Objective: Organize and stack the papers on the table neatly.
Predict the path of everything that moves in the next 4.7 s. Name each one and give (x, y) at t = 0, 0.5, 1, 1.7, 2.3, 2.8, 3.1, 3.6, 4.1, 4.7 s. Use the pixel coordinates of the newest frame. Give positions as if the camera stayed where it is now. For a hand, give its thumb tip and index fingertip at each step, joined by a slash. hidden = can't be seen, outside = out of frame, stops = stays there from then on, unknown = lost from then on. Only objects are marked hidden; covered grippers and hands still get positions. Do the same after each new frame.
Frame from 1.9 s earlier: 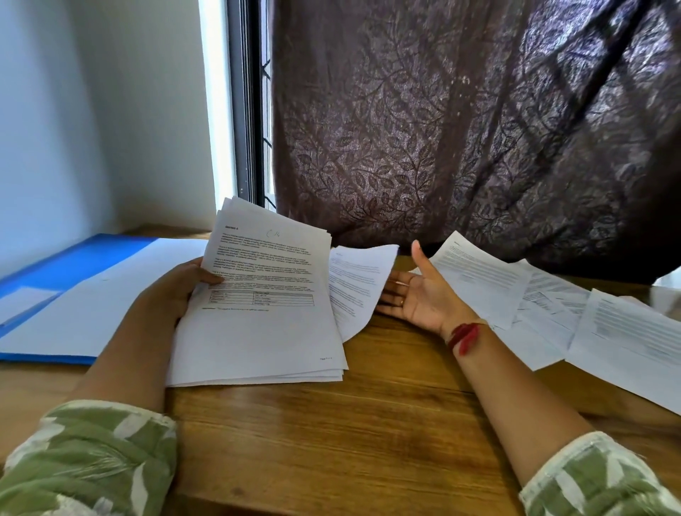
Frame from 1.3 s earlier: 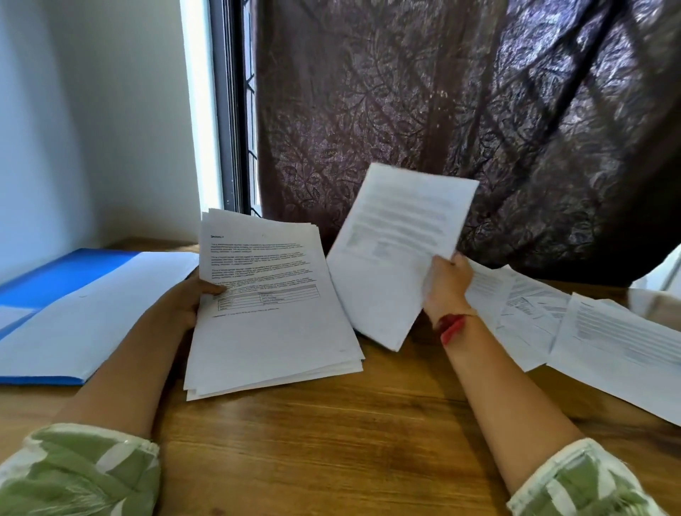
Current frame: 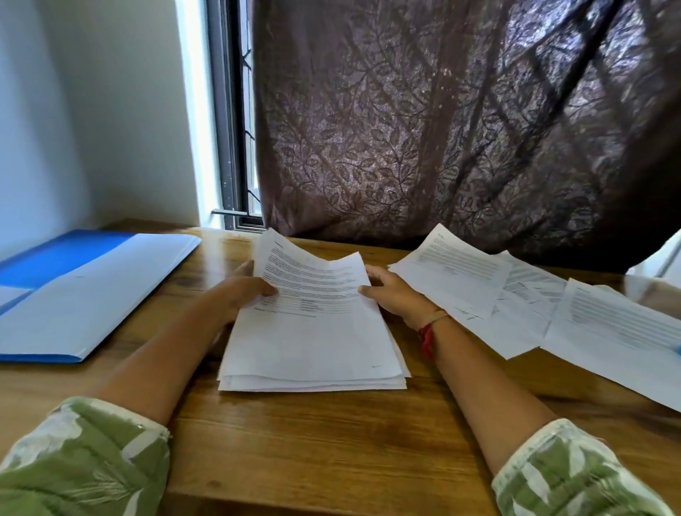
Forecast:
stack of printed papers: (312, 325) (320, 321) (329, 322) (333, 337) (334, 324) (336, 323) (341, 322) (332, 333) (337, 327) (342, 323)
printed paper sheet: (452, 270) (489, 277) (484, 265) (417, 291) (355, 300) (356, 297) (355, 300) hidden hidden hidden
few overlapping printed sheets: (524, 305) (524, 305) (524, 305) (524, 305) (486, 294) (492, 280) (464, 261) (426, 303) (415, 304) (374, 300)
left hand: (273, 295)/(279, 272) (296, 289)/(291, 278) (303, 293)/(298, 284) (323, 271)/(316, 279) (288, 293)/(296, 278) (291, 295)/(296, 277) (294, 296)/(299, 276) (292, 252)/(303, 269) (308, 293)/(305, 281) (306, 302)/(310, 284)
right hand: (357, 284)/(356, 267) (443, 305)/(466, 294) (477, 271)/(482, 275) (396, 337)/(381, 332) (457, 313)/(500, 284) (491, 301)/(498, 289) (488, 285)/(484, 276) (324, 292)/(348, 308) (413, 300)/(434, 313) (390, 281)/(401, 274)

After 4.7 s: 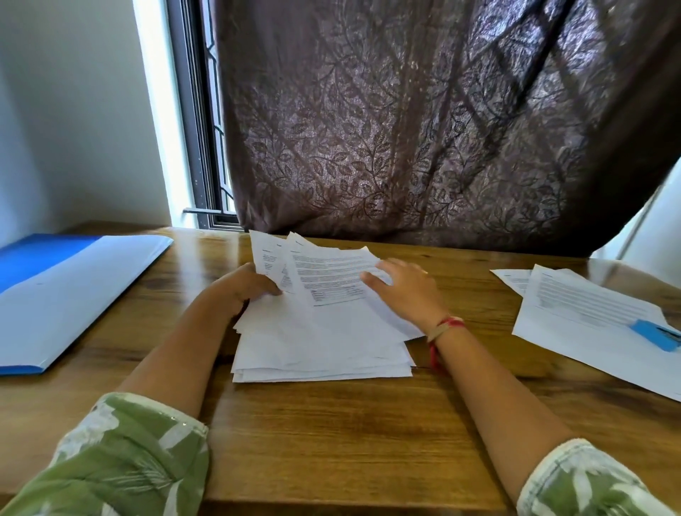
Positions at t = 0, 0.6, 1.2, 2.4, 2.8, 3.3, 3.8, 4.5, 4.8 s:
stack of printed papers: (317, 317) (322, 314) (398, 317) (403, 326) (399, 322) (385, 312) (392, 314) (379, 306) (375, 286)
small blue stapler: (657, 335) (657, 335) (657, 335) (451, 302) (476, 297) (532, 321) stops
few overlapping printed sheets: (346, 293) (340, 310) hidden hidden hidden hidden hidden hidden hidden
printed paper sheet: (598, 330) (598, 330) (608, 328) (421, 322) (413, 324) (399, 312) (403, 313) hidden hidden
printed paper sheet: (514, 280) (514, 280) (514, 280) (514, 280) (514, 280) (562, 302) (541, 269) (386, 302) (376, 283)
left hand: (280, 298)/(284, 280) (284, 292)/(282, 273) (363, 290)/(361, 278) (371, 296)/(370, 277) (366, 293)/(363, 275) (353, 288)/(340, 270) (356, 288)/(347, 271) (353, 282)/(349, 264) (347, 266)/(338, 241)
right hand: (362, 273)/(374, 266) (357, 255)/(366, 289) (517, 300)/(557, 299) (433, 290)/(448, 278) (459, 301)/(466, 292) (538, 316)/(565, 309) (522, 261)/(534, 264) (399, 259)/(411, 259) (427, 266)/(424, 256)

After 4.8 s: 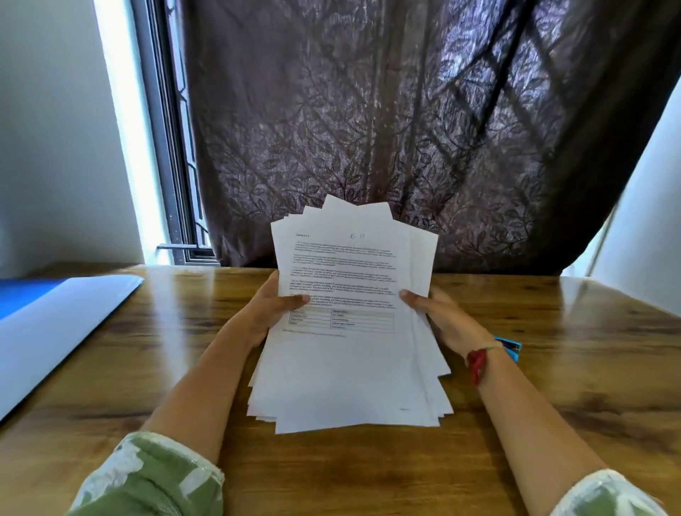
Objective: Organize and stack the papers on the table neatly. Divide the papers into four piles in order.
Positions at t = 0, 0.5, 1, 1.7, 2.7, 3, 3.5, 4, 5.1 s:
stack of printed papers: (349, 319) (327, 211) (318, 257) (322, 239) (320, 261) (320, 236) (320, 255) (317, 334) (450, 340)
small blue stapler: (509, 348) (509, 348) (509, 348) (509, 348) (509, 348) (509, 348) (509, 348) (509, 348) (667, 370)
printed paper sheet: (346, 319) (324, 217) (313, 260) (319, 242) (316, 261) (319, 235) (319, 254) (318, 333) (463, 342)
left hand: (319, 301)/(311, 275) (280, 209)/(263, 171) (270, 240)/(242, 211) (275, 244)/(213, 183) (263, 267)/(253, 244) (269, 256)/(228, 216) (267, 268)/(259, 256) (278, 322)/(282, 297) (415, 326)/(419, 304)
right hand: (400, 296)/(398, 286) (384, 213)/(391, 195) (370, 245)/(376, 227) (381, 229)/(396, 203) (377, 278)/(368, 251) (361, 261)/(398, 219) (360, 275)/(361, 256) (357, 312)/(354, 308) (645, 363)/outside

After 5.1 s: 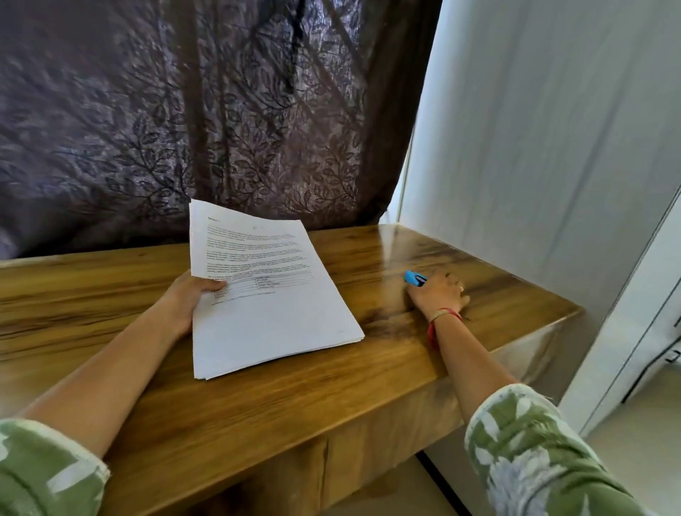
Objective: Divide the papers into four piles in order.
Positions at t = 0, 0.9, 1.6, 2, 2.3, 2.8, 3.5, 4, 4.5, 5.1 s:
stack of printed papers: (266, 293) (90, 316) (44, 333) (48, 316) (17, 325) (18, 320) (8, 316) outside (15, 317) (11, 321)
small blue stapler: (416, 280) (394, 279) stops
printed paper sheet: (266, 290) (97, 313) (205, 263) (219, 248) (209, 314) (218, 298) (207, 309) (218, 296) (228, 274) (239, 262)
left hand: (227, 286)/(233, 264) (23, 310)/(30, 277) (0, 310)/(4, 287) outside outside outside outside outside outside outside
right hand: (410, 279)/(440, 276) (155, 262)/(167, 265) (245, 270)/(236, 258) (230, 262)/(219, 257) (218, 253)/(219, 251) (235, 249)/(234, 245) (79, 320)/(145, 301) (135, 315)/(174, 292) (219, 283)/(222, 275) (202, 281)/(220, 272)

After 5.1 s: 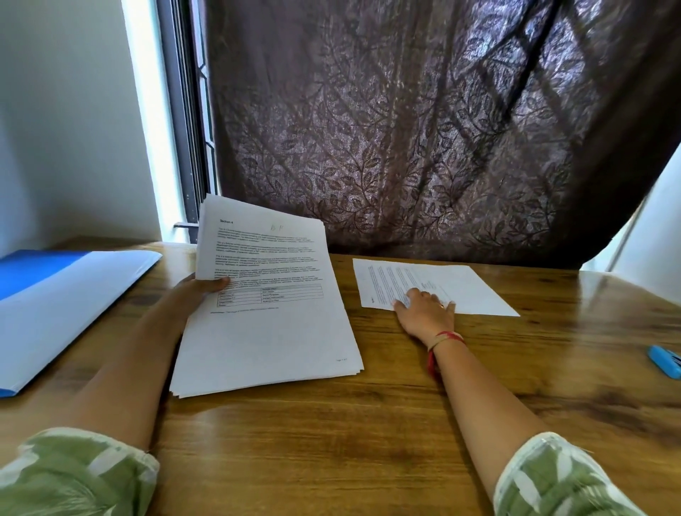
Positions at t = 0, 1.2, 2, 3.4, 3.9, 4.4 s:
stack of printed papers: (268, 300) (279, 309) (277, 306) hidden hidden (273, 300)
printed paper sheet: (428, 287) (357, 280) hidden hidden hidden hidden
printed paper sheet: hidden (443, 269) (431, 292) (431, 292) hidden hidden
printed paper sheet: hidden (277, 304) (279, 298) (452, 259) (423, 283) (439, 286)
left hand: (233, 285)/(240, 269) (244, 286)/(249, 272) (249, 285)/(251, 270) unknown
right hand: (396, 299)/(409, 293) (442, 226)/(447, 229) (384, 231)/(386, 226) (449, 216)/(454, 217) (406, 251)/(410, 249) (318, 264)/(329, 261)

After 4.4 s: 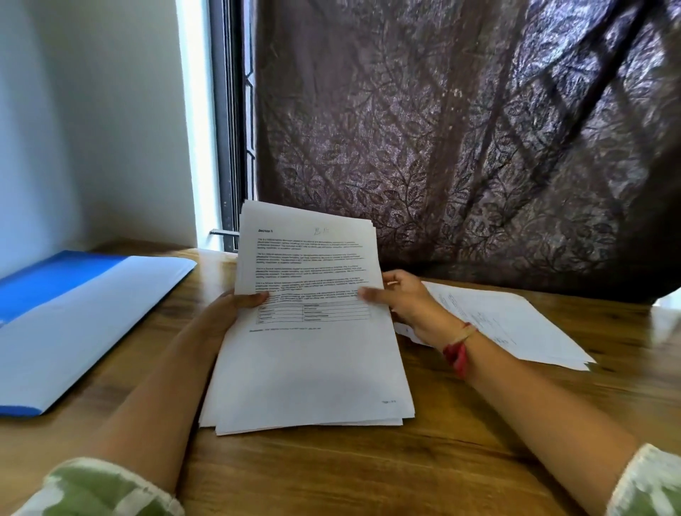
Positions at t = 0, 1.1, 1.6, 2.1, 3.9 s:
printed paper sheet: (311, 319) (489, 298) (485, 317) (509, 321) hidden
printed paper sheet with title: hidden hidden hidden (320, 318) (490, 323)
right hand: (359, 286)/(370, 282) (492, 248)/(493, 248) (447, 280)/(449, 278) (376, 274)/(378, 282) (411, 247)/(413, 255)

